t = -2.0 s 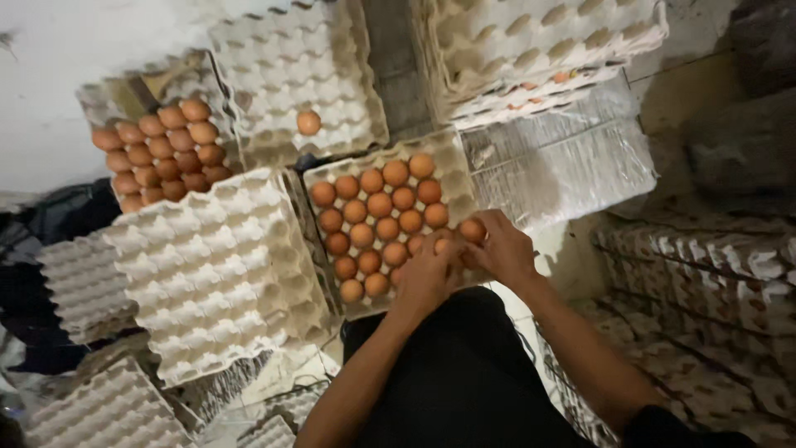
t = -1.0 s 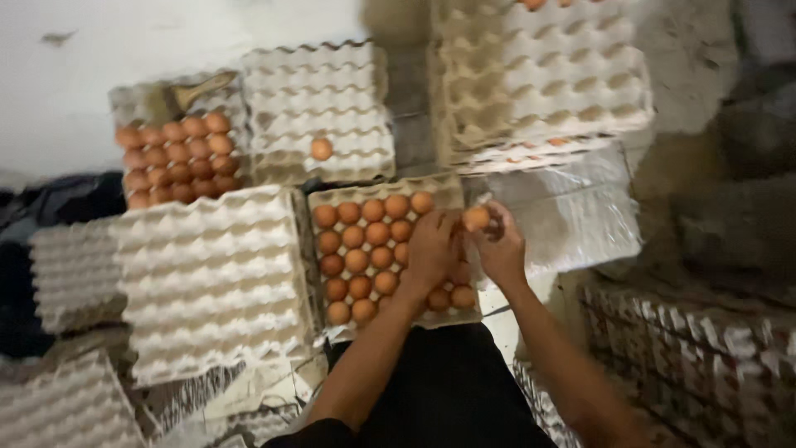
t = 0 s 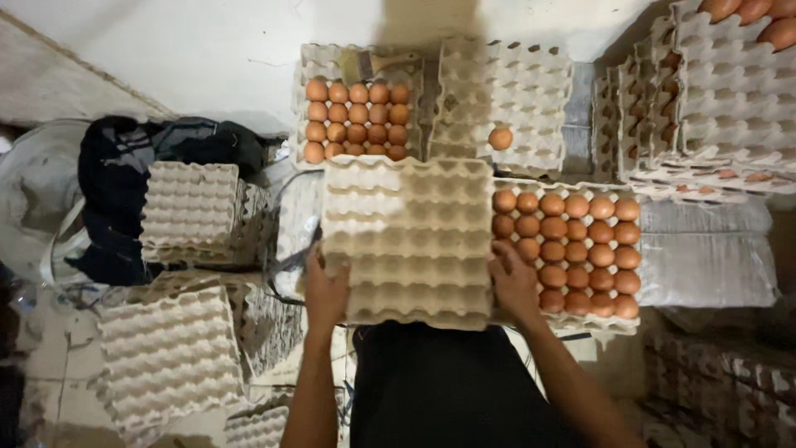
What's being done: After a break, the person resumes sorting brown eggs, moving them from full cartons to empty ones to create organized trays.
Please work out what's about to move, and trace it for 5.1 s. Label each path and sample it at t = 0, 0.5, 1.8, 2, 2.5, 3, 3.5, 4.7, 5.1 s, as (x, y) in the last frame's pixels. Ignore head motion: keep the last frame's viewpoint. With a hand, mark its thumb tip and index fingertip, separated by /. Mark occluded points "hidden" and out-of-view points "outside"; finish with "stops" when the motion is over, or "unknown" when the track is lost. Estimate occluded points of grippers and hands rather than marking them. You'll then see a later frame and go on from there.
empty cardboard egg tray: (408, 241) (444, 226) (557, 247) stops
wooden-handled brush: hidden hidden (310, 251) (312, 253) (305, 294) (370, 294) (373, 232) (443, 175) (453, 192)
left hand: (346, 271)/(319, 250) (307, 259)/(317, 242) (321, 282)/(305, 274) (317, 283)/(305, 272) (322, 333)/(305, 303) (331, 274)/(323, 259) (351, 270)/(340, 248) (364, 271)/(339, 248) (365, 272)/(339, 248)
right hand: (490, 266)/(493, 249) (522, 282)/(525, 272) (592, 348)/(609, 347) (545, 316)/(545, 305) (382, 316)/(381, 300) (359, 286)/(363, 268) (367, 240)/(362, 217) (429, 190)/(428, 184) (418, 232)/(417, 205)

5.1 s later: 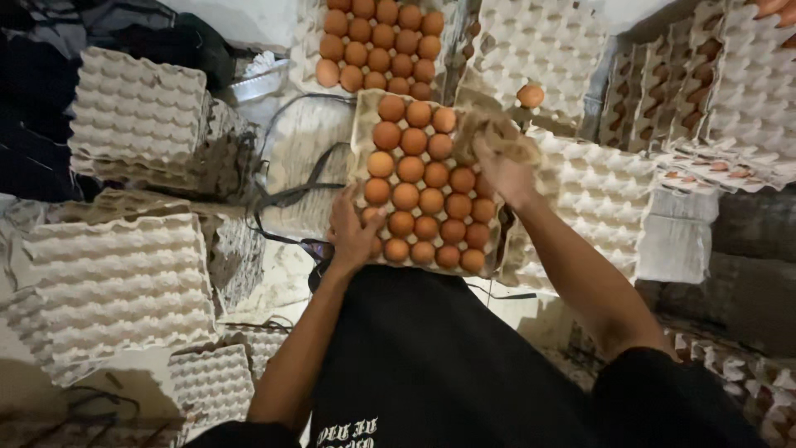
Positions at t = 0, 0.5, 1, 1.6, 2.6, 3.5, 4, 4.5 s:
wooden-handled brush: (500, 143) (428, 228) (433, 231) (491, 262) (484, 262) (451, 257) (406, 255) (409, 222)
left hand: (387, 216)/(357, 187) (354, 207)/(354, 188) (340, 208)/(350, 187) (318, 211)/(343, 190) (359, 215)/(354, 198) (340, 208)/(344, 194) (347, 212)/(347, 202) (367, 212)/(358, 198)
right hand: (452, 180)/(457, 151) (440, 250)/(420, 224) (441, 227)/(427, 226) (473, 268)/(463, 255) (466, 279)/(460, 264) (446, 270)/(432, 256) (391, 233)/(390, 235) (409, 214)/(407, 212)

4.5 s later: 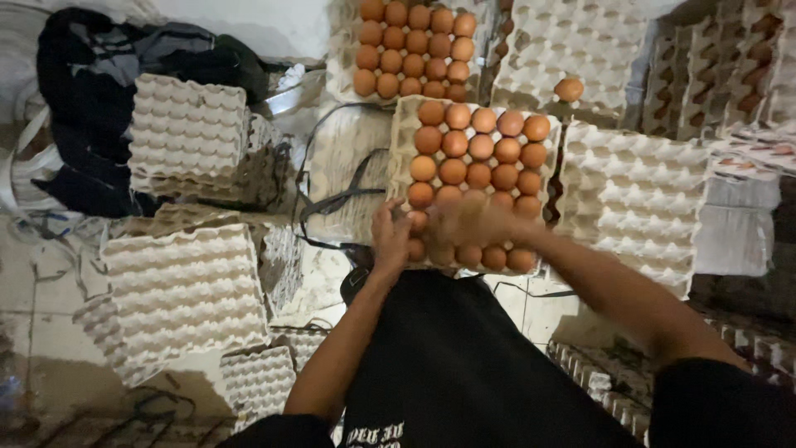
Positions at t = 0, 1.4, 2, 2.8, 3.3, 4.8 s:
wooden-handled brush: (458, 224) (504, 239) (537, 137) (546, 266) (572, 239) (598, 218)
right hand: (458, 216)/(456, 214) (481, 289)/(469, 264) (518, 166)/(523, 155) (518, 261)/(519, 250) (560, 253)/(553, 233) (577, 238)/(573, 218)

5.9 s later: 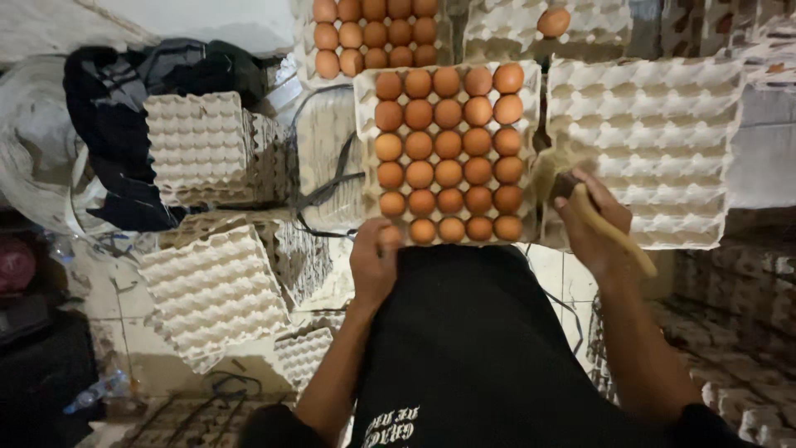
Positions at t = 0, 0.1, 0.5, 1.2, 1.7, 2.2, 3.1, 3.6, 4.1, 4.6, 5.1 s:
wooden-handled brush: (590, 212) (583, 214) (485, 250) (689, 254) (733, 266) (677, 248) (708, 230) (696, 204) (674, 191) (670, 192) (676, 194)
brown egg: (389, 236) (380, 236) (438, 234) (551, 230) (575, 234) stops
brown egg: (392, 204) (392, 204) (392, 204) (392, 204) (392, 204) (388, 202) (583, 203) stops
brown egg: (389, 175) (389, 175) (389, 175) (389, 175) (389, 175) (389, 175) (389, 175) (390, 179) (467, 175) (595, 174) (590, 174)
left hand: (389, 240)/(388, 229) (368, 233)/(386, 232) (415, 211)/(424, 212) (564, 252)/(565, 221) (564, 227)/(557, 228) (391, 212)/(381, 198) (599, 221)/(589, 207) (403, 183)/(387, 174) (481, 175)/(472, 159) (603, 194)/(598, 173) (404, 158)/(381, 146)
right hand: (562, 201)/(581, 174) (556, 206)/(574, 179) (455, 256)/(454, 227) (663, 228)/(687, 213) (708, 242)/(729, 226) (652, 230)/(664, 211) (682, 209)/(700, 189) (676, 191)/(671, 199) (663, 184)/(674, 190) (660, 187)/(671, 191) (675, 186)/(681, 194)

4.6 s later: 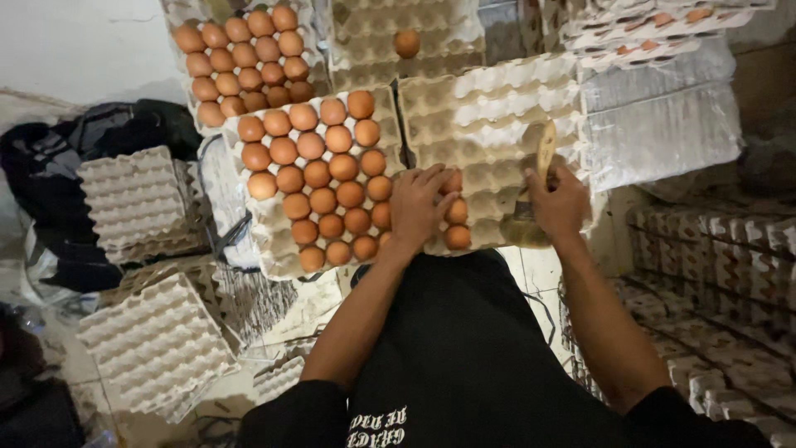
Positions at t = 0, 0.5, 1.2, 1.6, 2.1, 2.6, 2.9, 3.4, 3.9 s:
wooden-handled brush: (537, 184) (538, 186) (450, 224) (561, 195) (568, 192) (437, 209) (444, 199) (536, 229) (533, 226)
light brown egg: (261, 185) (261, 189) (389, 209) (442, 157) stops
brown egg: (255, 157) (255, 157) (255, 157) (255, 157) (256, 158) (329, 192) (363, 201) (435, 127) (429, 131)
left hand: (460, 199)/(453, 180) (272, 196)/(249, 189) (388, 205)/(391, 197) (458, 171)/(448, 146) (266, 160)/(244, 164) (306, 187)/(316, 168) (344, 183)/(346, 176) (449, 146)/(434, 124) (260, 153)/(251, 138)
right hand: (525, 181)/(541, 182) (534, 179)/(544, 185) (434, 231)/(437, 218) (527, 190)/(545, 180) (541, 193)/(553, 183) (459, 201)/(451, 203) (380, 202)/(398, 188) (489, 229)/(499, 211) (488, 224)/(500, 213)

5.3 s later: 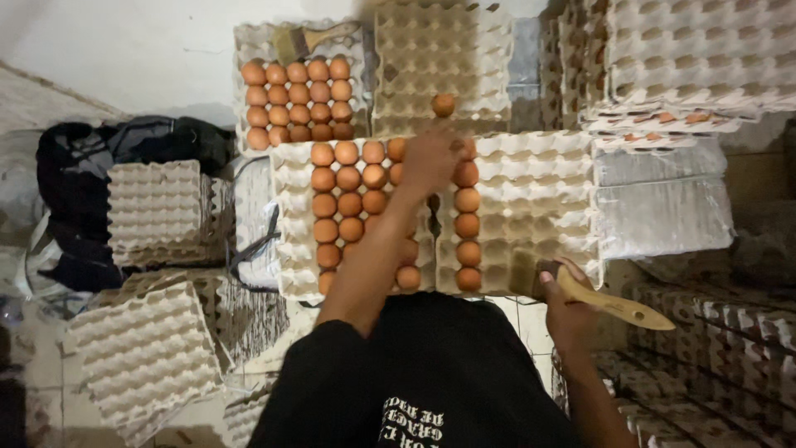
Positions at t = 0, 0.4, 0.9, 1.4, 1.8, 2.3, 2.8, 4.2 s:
wooden-handled brush: (585, 294) (551, 273) (425, 231) (440, 242) (481, 248) (443, 227) (508, 248) (549, 214)
brown egg: (322, 154) (321, 154) hidden hidden hidden hidden hidden (427, 229)
brown egg: (323, 179) (323, 179) (323, 179) (320, 181) (324, 178) (335, 196) (345, 215) (393, 212)
brown egg: (323, 204) (323, 204) (323, 204) (323, 204) (323, 204) (323, 204) (322, 207) (388, 236)
left hand: (458, 162)/(453, 147) (325, 166)/(326, 145) (323, 197)/(350, 192) (317, 183)/(315, 175) (327, 193)/(325, 181) (366, 235)/(375, 225) (339, 222)/(338, 202) (420, 237)/(396, 196)
right hand: (543, 281)/(556, 268) (507, 262)/(520, 249) (379, 221)/(377, 211) (390, 238)/(403, 232) (440, 252)/(445, 243) (431, 224)/(435, 219) (469, 243)/(475, 226) (518, 206)/(535, 199)

